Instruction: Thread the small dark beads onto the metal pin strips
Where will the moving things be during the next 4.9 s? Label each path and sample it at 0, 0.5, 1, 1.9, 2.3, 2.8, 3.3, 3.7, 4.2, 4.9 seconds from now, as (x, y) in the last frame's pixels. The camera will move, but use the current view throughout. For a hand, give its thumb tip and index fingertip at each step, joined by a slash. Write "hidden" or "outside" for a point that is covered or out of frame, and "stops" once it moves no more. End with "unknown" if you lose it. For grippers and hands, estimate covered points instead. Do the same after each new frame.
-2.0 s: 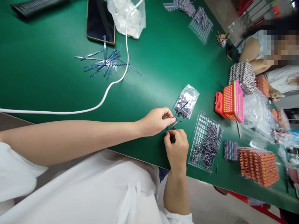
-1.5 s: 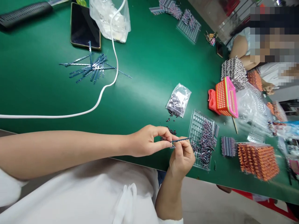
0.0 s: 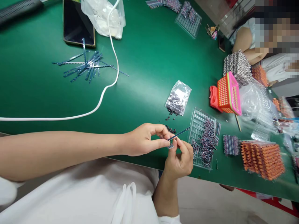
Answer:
thin blue metal pin strip: (179, 134) (178, 126) (179, 127) (177, 131) (178, 131) (177, 132) (176, 134) (176, 135) (177, 128) (174, 144)
left hand: (170, 144)/(168, 144) (171, 137)/(167, 138) (171, 139)/(167, 140) (169, 140)/(166, 141) (168, 141)/(165, 143) (166, 142)/(163, 145) (166, 143)/(162, 147) (166, 143)/(162, 147) (168, 139)/(165, 140) (167, 147)/(165, 149)
right hand: (173, 142)/(177, 139) (174, 143)/(173, 142) (174, 142)/(172, 142) (171, 143)/(171, 143) (170, 145)/(170, 144) (169, 146)/(169, 144) (167, 147)/(168, 145) (167, 147)/(168, 145) (170, 141)/(169, 140) (173, 147)/(170, 147)

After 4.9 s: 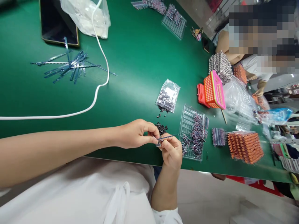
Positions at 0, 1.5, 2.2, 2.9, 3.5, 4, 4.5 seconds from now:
thin blue metal pin strip: (165, 138) (160, 109) (163, 106) (171, 125) (170, 125) (170, 125) (172, 131)
left hand: (158, 141)/(157, 143) (156, 119)/(153, 121) (155, 118)/(153, 119) (161, 136)/(160, 136) (161, 135)/(159, 135) (161, 138)/(158, 136) (161, 138)/(159, 138)
right hand: (164, 141)/(161, 141) (157, 139)/(156, 136) (151, 129)/(150, 126) (166, 135)/(166, 135) (163, 137)/(163, 134) (165, 139)/(166, 136) (164, 138)/(166, 137)

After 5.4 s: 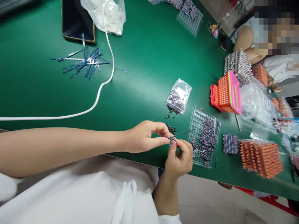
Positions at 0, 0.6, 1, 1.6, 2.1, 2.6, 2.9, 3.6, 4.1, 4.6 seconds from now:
thin blue metal pin strip: (181, 134) (182, 130) (181, 130) (181, 128) (180, 130) (177, 129) (178, 129) (178, 130) (178, 132) (176, 134)
left hand: (170, 142)/(170, 141) (170, 139)/(169, 139) (170, 139)/(168, 140) (170, 140)/(170, 138) (169, 140)/(168, 141) (168, 139)/(166, 141) (169, 140)/(165, 142) (166, 140)/(165, 142) (167, 143)/(163, 145) (166, 143)/(162, 147)
right hand: (174, 142)/(176, 142) (174, 143)/(175, 144) (174, 143)/(174, 144) (173, 144)/(174, 144) (172, 143)/(172, 144) (170, 143)/(169, 143) (171, 143)/(169, 143) (169, 143)/(170, 144) (168, 147)/(169, 146) (166, 146)/(168, 144)

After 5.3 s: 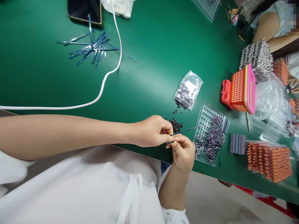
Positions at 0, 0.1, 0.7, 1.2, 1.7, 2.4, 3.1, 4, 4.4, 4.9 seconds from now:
thin blue metal pin strip: (184, 131) (183, 132) (187, 127) (185, 131) (187, 132) (183, 144) (186, 132) (184, 109) (179, 110) (179, 111)
left hand: (172, 139)/(168, 143) (173, 139)/(168, 143) (179, 137)/(177, 138) (178, 139)/(178, 138) (175, 136)/(173, 138) (170, 147)/(169, 148) (174, 139)/(170, 139) (175, 121)/(172, 121) (176, 122)/(170, 123) (176, 121)/(171, 125)
right hand: (172, 141)/(174, 140) (172, 142)/(174, 140) (179, 142)/(182, 139) (178, 141)/(182, 139) (179, 140)/(178, 138) (177, 150)/(175, 147) (203, 152)/(202, 149) (174, 138)/(172, 134) (171, 136)/(169, 133) (170, 133)/(169, 133)

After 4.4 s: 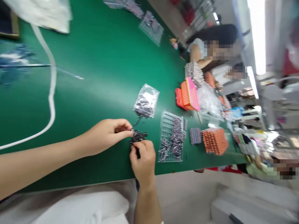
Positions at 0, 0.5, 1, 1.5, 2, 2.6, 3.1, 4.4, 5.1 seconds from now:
thin blue metal pin strip: (138, 121) (138, 122) (141, 121) (142, 121) (140, 116) (140, 115) (140, 115) (140, 116) (144, 126)
left hand: (136, 133)/(131, 135) (135, 132)/(133, 137) (134, 133)/(132, 134) (134, 134)/(132, 134) (133, 129)/(131, 130) (134, 129)/(131, 131) (133, 129)/(132, 130) (133, 130)/(131, 130) (137, 142)/(134, 141)
right hand: (136, 148)/(133, 145) (136, 145)/(134, 145) (139, 145)/(140, 146) (143, 148)/(138, 143) (142, 140)/(137, 132) (144, 149)/(135, 143) (147, 148)/(140, 143) (132, 148)/(129, 142) (145, 145)/(144, 146)

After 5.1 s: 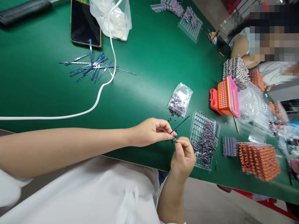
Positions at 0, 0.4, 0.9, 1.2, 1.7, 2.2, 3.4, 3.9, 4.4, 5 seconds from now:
thin blue metal pin strip: (180, 124) (181, 137) (181, 133) (180, 132) (180, 137) (180, 141) (179, 132) (180, 135) (177, 126) (178, 128)
left hand: (173, 138)/(170, 136) (174, 146)/(173, 145) (175, 146)/(173, 144) (175, 145)/(172, 144) (175, 147)/(171, 145) (175, 147)/(171, 147) (175, 146)/(171, 144) (176, 148)/(171, 146) (176, 144)/(170, 141) (176, 145)/(170, 141)

